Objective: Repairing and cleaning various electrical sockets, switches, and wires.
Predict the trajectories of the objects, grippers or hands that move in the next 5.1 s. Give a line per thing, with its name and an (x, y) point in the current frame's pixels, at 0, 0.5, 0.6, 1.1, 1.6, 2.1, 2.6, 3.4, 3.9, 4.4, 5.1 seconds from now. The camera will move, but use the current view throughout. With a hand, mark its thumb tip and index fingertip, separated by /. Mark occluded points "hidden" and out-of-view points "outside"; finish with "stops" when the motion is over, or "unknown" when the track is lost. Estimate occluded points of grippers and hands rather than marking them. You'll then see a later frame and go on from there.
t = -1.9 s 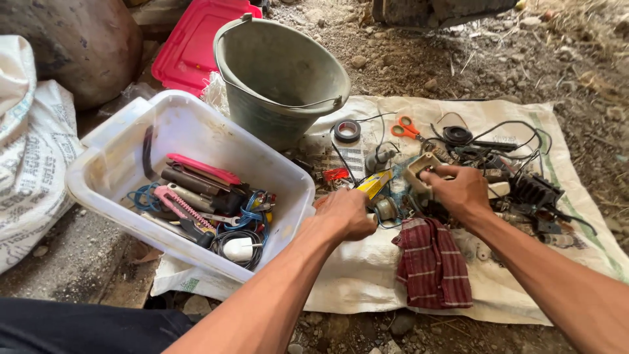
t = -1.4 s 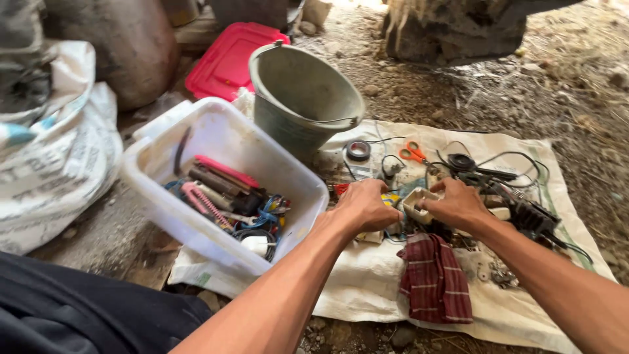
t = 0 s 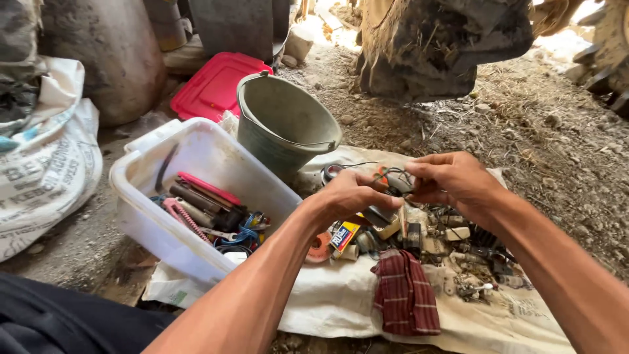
grey lamp socket with plug and wires: (381, 205) (377, 192) (378, 186) (377, 145) (386, 158) (382, 141) (378, 123) (392, 121) (409, 120) (394, 139) (376, 163)
red plaid cloth: (406, 293) (406, 293) (406, 293) (406, 293) (415, 280) (396, 134) (414, 150) (423, 160) (435, 158) (392, 159) (416, 175)
left hand: (396, 205)/(394, 200) (396, 187)/(393, 185) (394, 181)/(393, 181) (397, 126)/(389, 131) (389, 142)/(391, 139) (394, 138)/(399, 133) (376, 127)/(383, 119) (379, 115)/(382, 125) (416, 161)/(394, 124) (366, 102)/(355, 101) (388, 211)/(381, 171)
right hand: (411, 166)/(407, 174) (442, 140)/(442, 137) (452, 125)/(450, 127) (431, 194)/(428, 211) (418, 260)/(416, 249) (396, 121)/(384, 121) (456, 109)/(415, 111) (465, 145)/(407, 113) (459, 137)/(446, 106) (436, 160)/(426, 140) (454, 156)/(423, 151)

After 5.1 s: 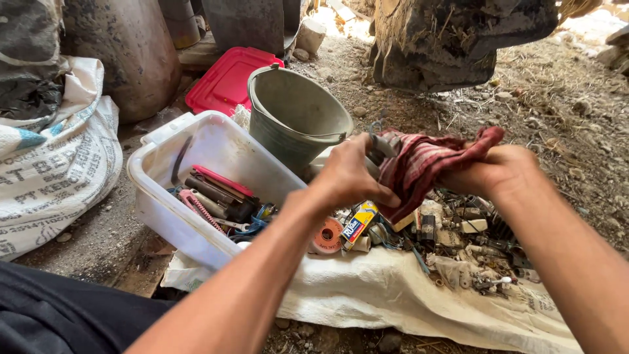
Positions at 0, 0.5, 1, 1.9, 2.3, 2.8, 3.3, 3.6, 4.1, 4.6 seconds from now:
grey lamp socket with plug and wires: (379, 151) (346, 161) (345, 165) (340, 122) (354, 184) (359, 190) (349, 169) (327, 124) (334, 101) (342, 84)
red plaid cloth: (425, 165) (406, 166) (402, 169) (392, 210) (458, 142) (456, 160) (444, 155) (418, 167) (409, 175) (372, 202)
left hand: (392, 200)/(385, 160) (362, 131)/(364, 125) (373, 127)/(376, 138) (377, 101)/(383, 106) (377, 152)/(380, 154) (388, 164)/(398, 161) (377, 146)/(385, 137) (360, 120)/(339, 108) (346, 123)/(349, 99) (363, 119)/(355, 94)
right hand: (463, 143)/(430, 139) (482, 90)/(411, 117) (429, 129)/(423, 133) (426, 148)/(416, 151) (520, 77)/(508, 79) (492, 95)/(463, 93) (497, 86)/(470, 86) (473, 134)/(470, 147) (443, 176)/(442, 179) (392, 198)/(380, 191)

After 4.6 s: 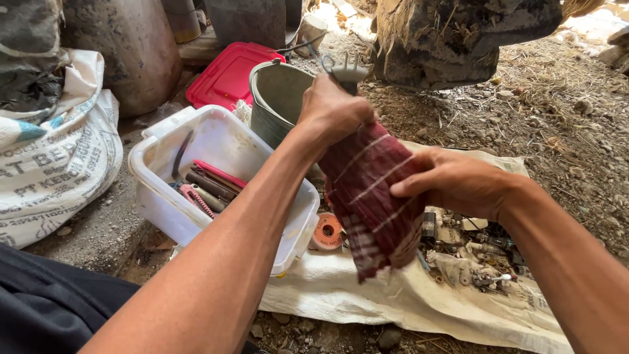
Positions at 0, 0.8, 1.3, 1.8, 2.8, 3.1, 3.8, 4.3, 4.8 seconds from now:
grey lamp socket with plug and wires: (346, 81) (367, 135) (365, 128) (428, 100) (435, 117) (423, 113) (422, 116) (392, 111) (416, 121)
red plaid cloth: (375, 197) (416, 171) (429, 174) (429, 150) (449, 151) (439, 157) (441, 157) (419, 148) (428, 158)
left hand: (367, 116)/(358, 91) (414, 123)/(415, 132) (384, 117)/(383, 108) (434, 104)/(425, 96) (448, 145)/(429, 111) (439, 133)/(424, 100) (432, 139)/(413, 107) (405, 135)/(379, 106) (421, 132)/(414, 115)
right hand: (396, 193)/(383, 187) (431, 130)/(414, 127) (443, 123)/(428, 132) (466, 92)/(440, 90) (480, 101)/(449, 91) (468, 103)/(434, 98) (461, 97)/(444, 101) (445, 94)/(418, 99) (461, 98)/(428, 100)

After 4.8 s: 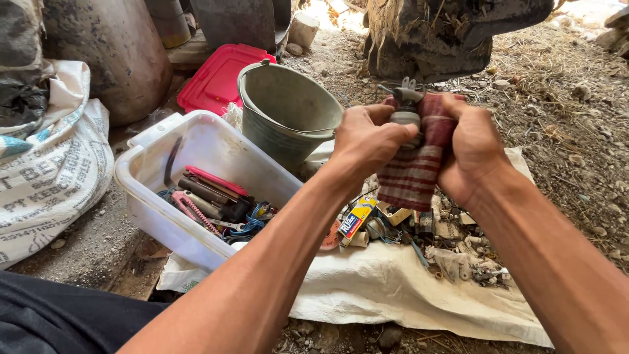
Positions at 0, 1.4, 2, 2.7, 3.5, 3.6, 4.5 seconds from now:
grey lamp socket with plug and wires: (406, 118) (395, 112) (383, 98) (391, 104) (393, 101) (403, 102) (401, 106)
red plaid cloth: (420, 155) (406, 155) (405, 142) (404, 158) (407, 157) (413, 157) (403, 151)
left hand: (411, 129)/(404, 112) (403, 113)/(385, 94) (398, 113)/(383, 111) (403, 115)/(378, 103) (402, 116)/(375, 103) (407, 114)/(387, 103) (400, 104)/(392, 95)
right hand: (451, 93)/(417, 96) (443, 92)/(412, 100) (437, 85)/(408, 92) (436, 95)/(409, 100) (436, 94)/(411, 100) (440, 95)/(411, 101) (437, 90)/(407, 93)

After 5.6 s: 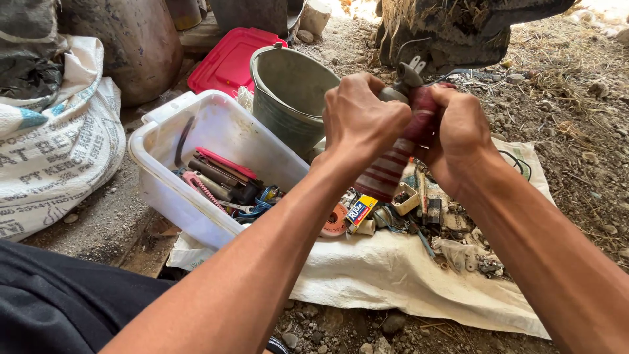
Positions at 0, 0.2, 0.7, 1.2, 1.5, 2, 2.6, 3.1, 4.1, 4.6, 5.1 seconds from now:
grey lamp socket with plug and wires: (399, 90) (397, 92) (403, 97) (397, 111) (395, 114) (404, 119) (422, 104) (396, 112) (382, 123) (393, 131) (395, 137)
red plaid cloth: (403, 146) (402, 148) (398, 159) (398, 154) (398, 157) (400, 162) (401, 153) (394, 162) (395, 168) (396, 167) (407, 162)
left hand: (394, 107)/(387, 100) (396, 110)/(386, 101) (392, 111)/(388, 95) (395, 106)/(381, 91) (393, 110)/(386, 123) (403, 110)/(390, 107) (444, 91)/(421, 92) (414, 112)/(381, 106) (382, 86)/(382, 91) (393, 96)/(384, 98) (400, 99)/(392, 102)
right hand: (436, 89)/(419, 94) (433, 89)/(412, 96) (436, 99)/(409, 100) (436, 97)/(417, 101) (432, 100)/(415, 104) (434, 100)/(420, 104) (460, 75)/(425, 72) (430, 76)/(407, 103) (426, 106)/(392, 109) (430, 102)/(399, 106) (443, 99)/(402, 95)

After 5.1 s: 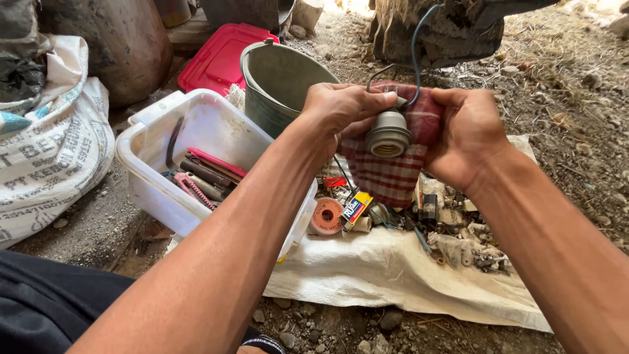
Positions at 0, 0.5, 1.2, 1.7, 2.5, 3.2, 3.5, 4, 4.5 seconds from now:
grey lamp socket with plug and wires: (388, 131) (377, 139) (383, 141) (406, 120) (401, 144) (413, 133) (415, 131) (375, 112) (381, 111)
red plaid cloth: (398, 155) (401, 147) (436, 210) stops
left hand: (392, 92)/(384, 95) (382, 103)/(379, 103) (387, 110)/(378, 105) (401, 67)/(396, 69) (412, 84)/(418, 86) (395, 80)/(409, 92) (397, 89)/(422, 107) (351, 76)/(381, 95) (356, 98)/(372, 95)
right hand: (435, 91)/(394, 88) (432, 93)/(390, 90) (431, 128)/(428, 145) (431, 59)/(416, 66) (418, 76)/(417, 80) (438, 63)/(439, 61) (446, 64)/(447, 61) (409, 83)/(410, 91) (405, 104)/(400, 107)

